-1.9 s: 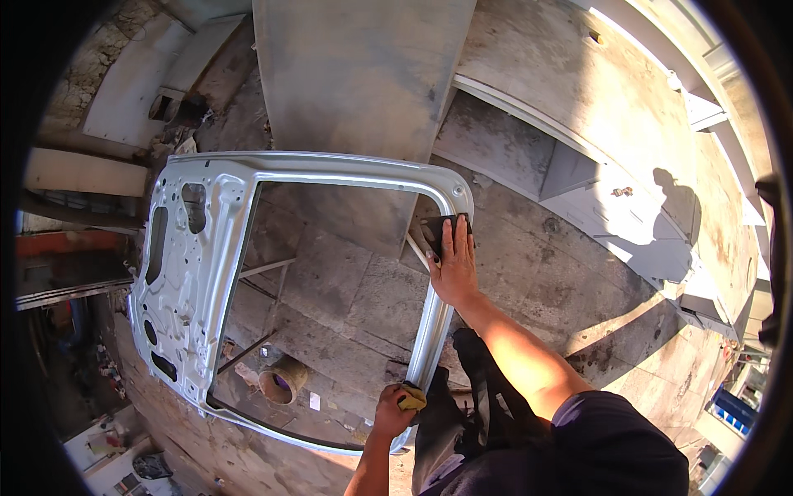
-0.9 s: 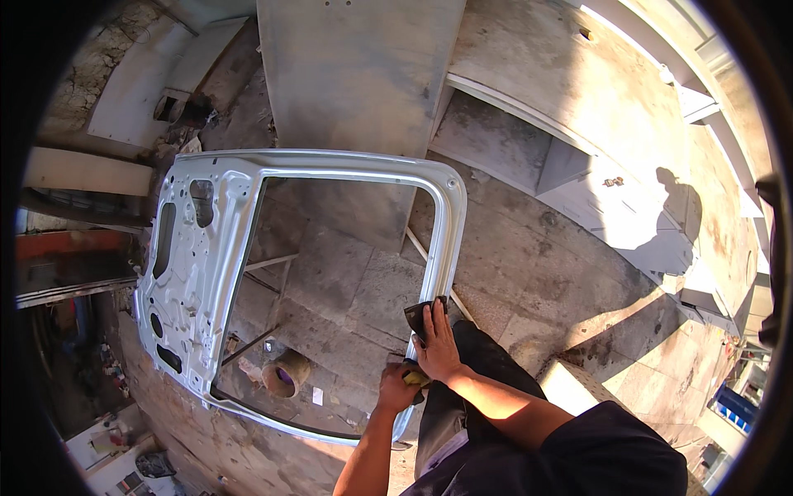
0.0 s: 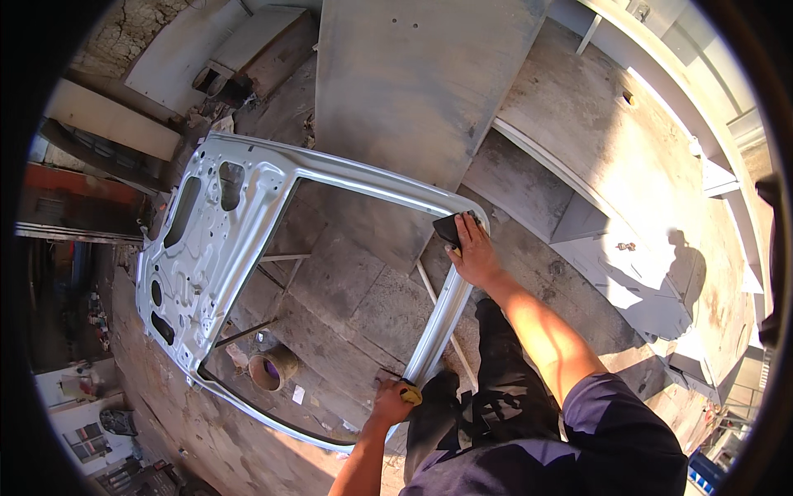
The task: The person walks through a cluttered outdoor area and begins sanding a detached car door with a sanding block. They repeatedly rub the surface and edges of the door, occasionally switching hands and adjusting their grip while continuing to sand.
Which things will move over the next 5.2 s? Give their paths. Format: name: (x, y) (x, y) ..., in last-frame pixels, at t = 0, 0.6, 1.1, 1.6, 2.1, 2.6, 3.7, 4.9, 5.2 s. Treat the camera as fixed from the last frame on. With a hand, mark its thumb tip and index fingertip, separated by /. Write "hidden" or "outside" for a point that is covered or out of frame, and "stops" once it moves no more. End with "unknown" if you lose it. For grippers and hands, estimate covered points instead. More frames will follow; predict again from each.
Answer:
black sanding pad: (452, 228) (410, 223) (464, 236) (314, 182) (393, 217) (450, 231) (376, 214) (324, 176) (418, 214)
yellow rag with dark sandpaper piece: (410, 394) (456, 318) (463, 313) (468, 313) (466, 314) (405, 258) (385, 248) (466, 271) (467, 275)
left hand: (413, 402)/(408, 389) (465, 327)/(458, 316) (467, 319)/(462, 307) (477, 320)/(470, 309) (474, 321)/(472, 312) (411, 263)/(398, 259) (390, 247)/(379, 251) (474, 275)/(460, 273) (475, 279)/(461, 275)
right hand: (449, 250)/(459, 216) (420, 241)/(406, 209) (473, 256)/(452, 224) (324, 199)/(315, 176) (408, 231)/(385, 202) (461, 246)/(432, 218) (400, 227)/(369, 201) (338, 191)/(327, 173) (433, 228)/(403, 202)

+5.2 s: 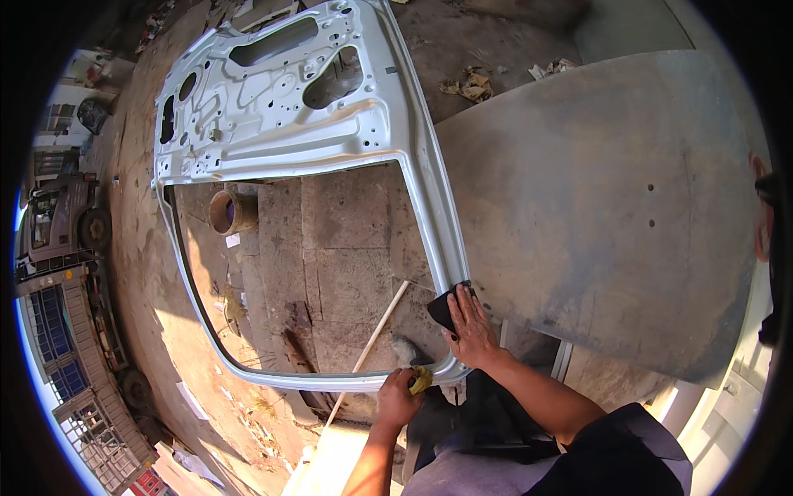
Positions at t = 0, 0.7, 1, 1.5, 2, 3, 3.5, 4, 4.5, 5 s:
black sanding pad: (447, 305) (455, 361) (448, 271) (447, 274) (406, 372) (368, 374) (280, 363) (275, 362) (275, 363) (329, 370)
yellow rag with dark sandpaper piece: (420, 379) (419, 382) (414, 393) (387, 412) (360, 438) (384, 467) (379, 474) (397, 474) (406, 474) (417, 473)
left hand: (421, 388)/(416, 374) (417, 395)/(415, 378) (411, 403)/(409, 388) (388, 423)/(382, 409) (363, 446)/(353, 436) (390, 472)/(379, 468) (387, 481)/(378, 479) (403, 478)/(396, 477) (411, 477)/(406, 477) (420, 476)/(415, 475)
right hand: (444, 325)/(451, 286) (448, 378)/(461, 343) (442, 302)/(456, 267) (443, 302)/(454, 271) (417, 388)/(401, 365) (390, 379)/(355, 370) (302, 369)/(277, 358) (293, 364)/(267, 356) (292, 366)/(264, 360) (336, 368)/(317, 365)

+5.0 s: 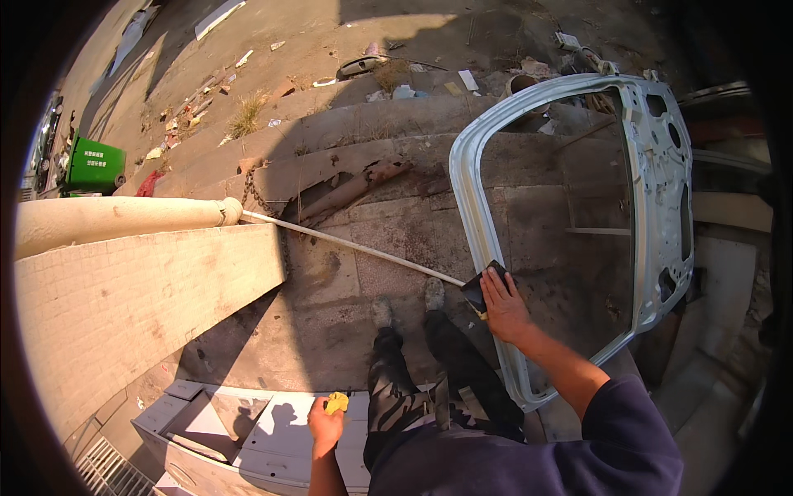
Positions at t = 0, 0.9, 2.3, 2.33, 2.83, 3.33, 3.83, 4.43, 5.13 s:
black sanding pad: (480, 288) (486, 348) (472, 296) (469, 286) (488, 362) (508, 397) (507, 399) (492, 377) (546, 384)
yellow rag with dark sandpaper piece: (336, 403) (299, 383) (290, 357) (288, 357) (287, 346) (305, 315) (323, 332) (380, 312) (344, 329)
left hand: (336, 409)/(331, 402) (299, 388)/(296, 380) (286, 363)/(285, 352) (285, 364)/(283, 352) (283, 351)/(283, 341) (304, 321)/(306, 309) (324, 335)/(325, 322) (373, 317)/(381, 304) (345, 332)/(351, 320)
right hand: (487, 298)/(480, 272) (486, 364)/(490, 340) (459, 306)/(481, 297) (459, 295)/(477, 279) (476, 378)/(491, 357) (493, 392)/(515, 397) (491, 393)/(513, 397) (478, 378)/(496, 376) (540, 381)/(550, 379)

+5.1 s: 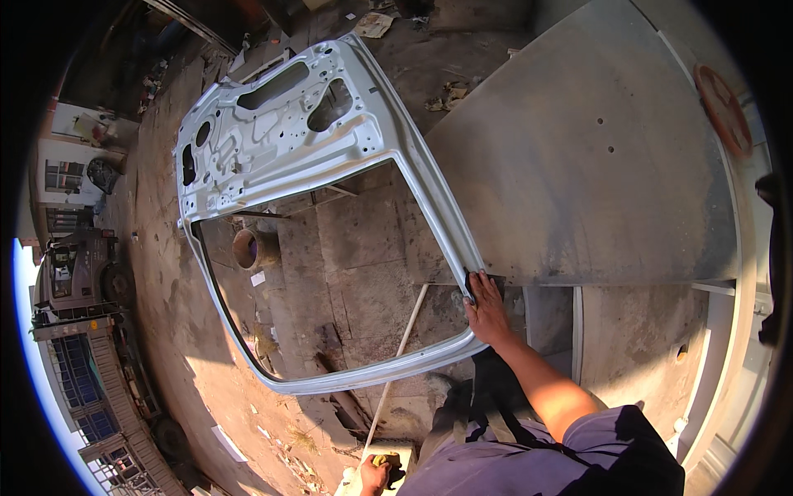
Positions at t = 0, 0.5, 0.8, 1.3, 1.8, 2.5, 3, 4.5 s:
black sanding pad: (476, 283) (433, 145) (468, 227) (442, 171) (516, 297) (335, 364) (298, 368) (274, 353)
yellow rag with dark sandpaper piece: (387, 463) (409, 467) (419, 471) (425, 480) (421, 473) (468, 495) (466, 489) (329, 490)
left hand: (388, 463)/(383, 456) (414, 471)/(408, 465) (422, 475)/(416, 469) (427, 485)/(422, 480) (423, 476)/(417, 473) outside (466, 488)/(465, 488) (328, 492)/(328, 489)
right hand: (464, 299)/(473, 273) (410, 150)/(418, 137) (449, 241)/(450, 215) (425, 186)/(430, 163) (506, 305)/(512, 285) (351, 377)/(331, 368) (314, 374)/(292, 368) (280, 365)/(271, 344)

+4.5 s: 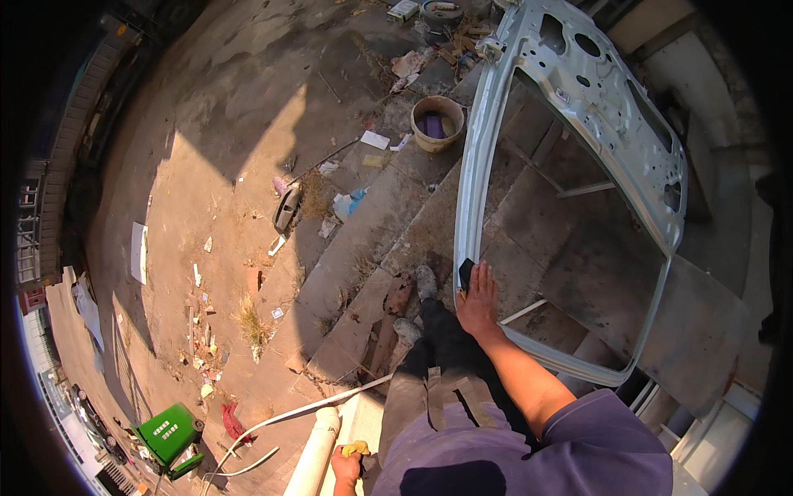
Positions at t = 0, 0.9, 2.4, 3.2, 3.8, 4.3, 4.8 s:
black sanding pad: (468, 274) (481, 179) (492, 130) (496, 110) (466, 280) (472, 144) (463, 173)
yellow rag with dark sandpaper piece: (357, 450) (317, 427) (274, 175) (296, 107) (446, 72) (454, 56) (407, 47)
left hand: (358, 453)/(353, 448) (316, 430)/(312, 424) (275, 171)/(277, 166) (297, 106)/(299, 105) (436, 68)/(449, 67) (444, 51)/(457, 50) (402, 44)/(411, 43)
right hand: (459, 291)/(478, 264) (470, 195)/(490, 171) (482, 132)/(500, 123) (478, 113)/(506, 106) (448, 269)/(477, 285) (454, 135)/(484, 132) (448, 171)/(475, 165)

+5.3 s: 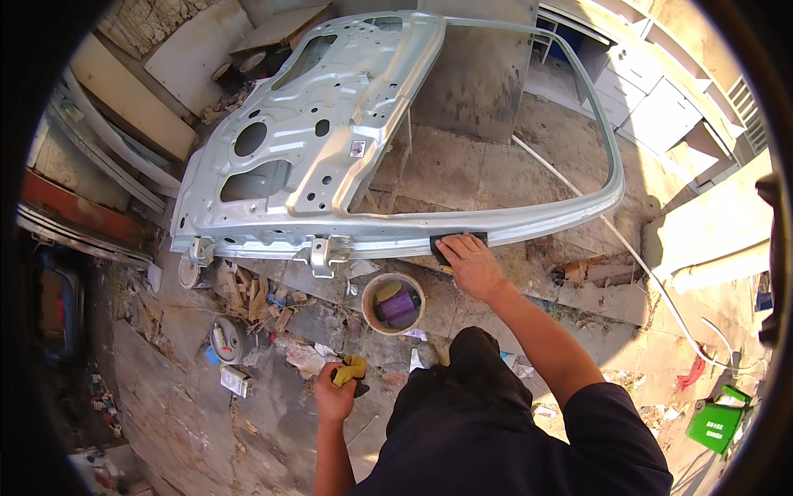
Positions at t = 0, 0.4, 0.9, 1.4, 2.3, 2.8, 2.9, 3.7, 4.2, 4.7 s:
black sanding pad: (454, 247) (451, 250) (393, 254) (376, 256) (367, 263) (599, 218) (600, 215) (418, 260) (412, 260) hidden
yellow rag with dark sandpaper piece: (352, 372) (354, 402) (361, 428) (363, 422) (366, 427) (369, 417) (366, 415) (276, 379) (206, 412) (199, 390)
left hand: (350, 379)/(344, 369) (354, 406)/(345, 397) (364, 435)/(355, 427) (363, 427)/(359, 417) (367, 431)/(360, 423) (368, 419)/(361, 412) (366, 418)/(358, 411) (282, 394)/(278, 388) (202, 412)/(202, 409) (201, 384)/(203, 382)
right hand: (454, 266)/(441, 242) (446, 270)/(435, 243) (401, 272)/(383, 248) (384, 274)/(368, 255) (379, 279)/(365, 262) (597, 237)/(590, 215) (601, 231)/(597, 211) (428, 272)/(411, 253) (404, 261)/(412, 249) (336, 286)/(339, 268)

